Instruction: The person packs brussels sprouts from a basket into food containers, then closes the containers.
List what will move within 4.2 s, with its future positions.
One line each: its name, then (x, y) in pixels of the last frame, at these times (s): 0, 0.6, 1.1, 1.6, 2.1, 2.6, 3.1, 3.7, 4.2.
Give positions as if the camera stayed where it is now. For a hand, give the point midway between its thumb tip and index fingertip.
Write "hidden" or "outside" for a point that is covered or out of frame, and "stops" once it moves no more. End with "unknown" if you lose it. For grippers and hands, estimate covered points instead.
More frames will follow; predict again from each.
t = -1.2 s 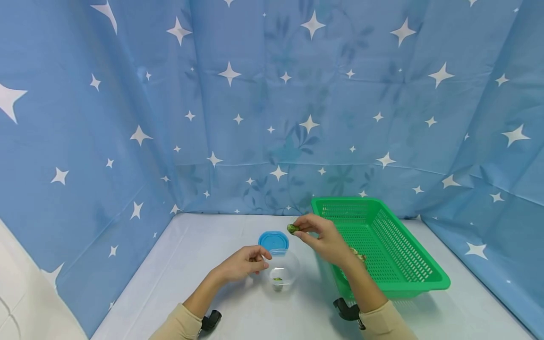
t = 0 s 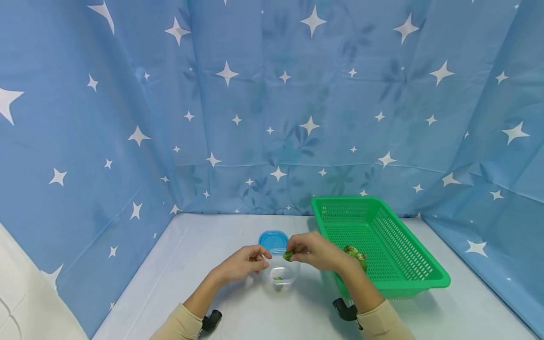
green brussels sprout: (288, 255) (290, 264) (291, 267) (291, 269) (291, 272) (290, 274) (289, 274) (287, 279) (287, 279)
right hand: (293, 259) (294, 267) (295, 269) (295, 270) (294, 272) (292, 274) stops

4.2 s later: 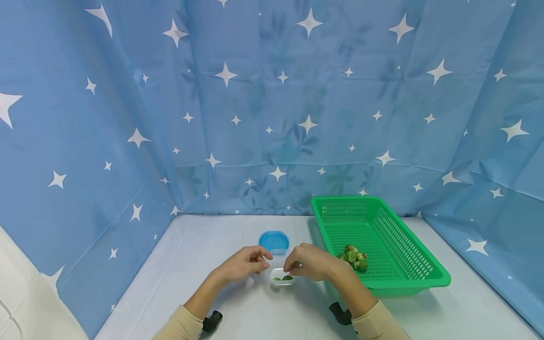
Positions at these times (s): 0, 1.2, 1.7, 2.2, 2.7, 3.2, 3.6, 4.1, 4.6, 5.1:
right hand: (291, 276) (291, 243) (303, 225) (319, 207) (330, 200) (336, 196) (339, 197) (339, 202) (340, 209) (341, 227)

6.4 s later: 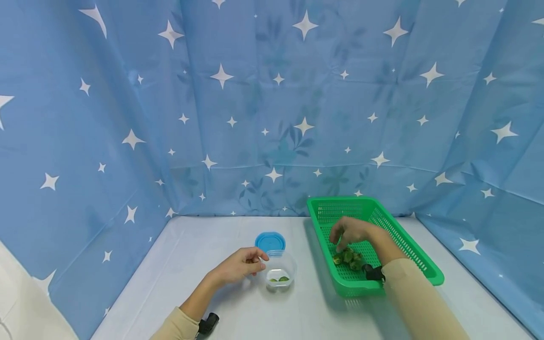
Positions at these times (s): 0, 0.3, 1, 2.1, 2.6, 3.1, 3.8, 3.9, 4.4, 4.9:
green brussels sprout: (337, 259) (337, 259) (337, 259) (334, 252) (331, 242) (328, 232) (323, 211) (322, 207) (316, 198) (308, 193)
right hand: (338, 249) (340, 253) (342, 259) (339, 252) (336, 243) (334, 232) (329, 211) (328, 209) (320, 200) (311, 191)

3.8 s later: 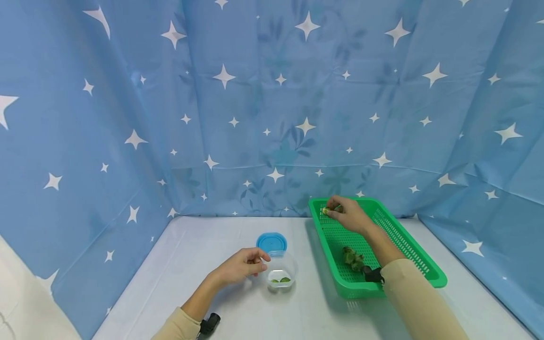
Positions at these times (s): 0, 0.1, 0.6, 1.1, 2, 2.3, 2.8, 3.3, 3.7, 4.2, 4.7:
green brussels sprout: (325, 212) (324, 208) (318, 199) (310, 193) (309, 203) (306, 209) (305, 213) (300, 219) (297, 226) (290, 240) (289, 252)
right hand: (331, 212) (330, 210) (322, 201) (313, 192) (313, 205) (311, 210) (309, 214) (304, 220) (300, 228) (293, 242) (293, 255)

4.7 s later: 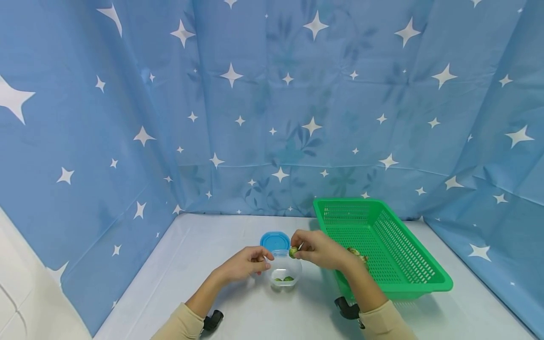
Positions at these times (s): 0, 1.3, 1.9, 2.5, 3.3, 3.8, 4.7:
green brussels sprout: (293, 251) (295, 267) (294, 268) (294, 269) (292, 272) stops
right hand: (298, 254) (300, 268) (299, 268) (296, 271) stops

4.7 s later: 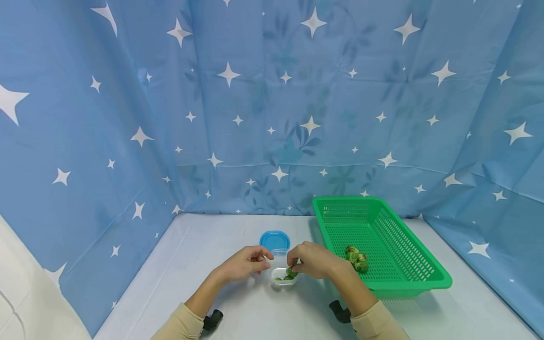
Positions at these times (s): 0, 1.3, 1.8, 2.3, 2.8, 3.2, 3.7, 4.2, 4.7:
green brussels sprout: (291, 272) (280, 269) stops
right hand: (296, 273) (291, 268) (291, 265) (292, 256) (298, 238) (309, 220) (319, 208) (334, 200) (341, 204)

